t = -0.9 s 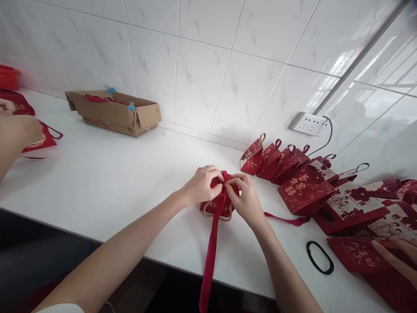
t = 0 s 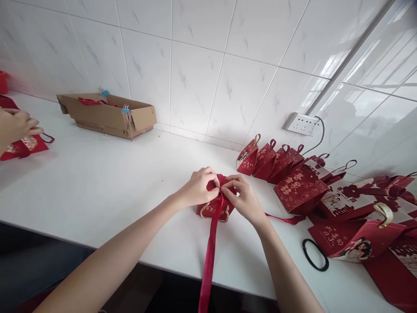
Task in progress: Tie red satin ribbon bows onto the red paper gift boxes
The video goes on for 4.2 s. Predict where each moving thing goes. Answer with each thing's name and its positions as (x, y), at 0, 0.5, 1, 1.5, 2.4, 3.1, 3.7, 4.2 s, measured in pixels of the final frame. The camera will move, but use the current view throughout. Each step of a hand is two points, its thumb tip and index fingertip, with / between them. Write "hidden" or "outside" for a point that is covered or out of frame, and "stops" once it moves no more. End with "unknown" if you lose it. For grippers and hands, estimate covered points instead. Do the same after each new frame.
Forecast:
red satin ribbon: (218, 204) (224, 201) (231, 197) (226, 191) (226, 179) (202, 158) (213, 147) (211, 142)
red gift box with gold rope handles: (215, 206) (216, 206) (215, 208) (216, 209) (214, 201) (201, 198) stops
left hand: (218, 189)/(219, 190) (221, 190)/(218, 191) (221, 186)/(218, 189) (217, 184)/(218, 183) (223, 169)/(229, 162) (217, 97)/(219, 89) (225, 106)/(223, 115) (231, 109)/(222, 124)
right hand: (223, 188)/(221, 191) (227, 187)/(221, 188) (234, 192)/(234, 194) (226, 189)/(229, 191) (228, 178)/(227, 177) (249, 127)/(234, 142) (255, 97)/(248, 123) (241, 125)/(245, 133)

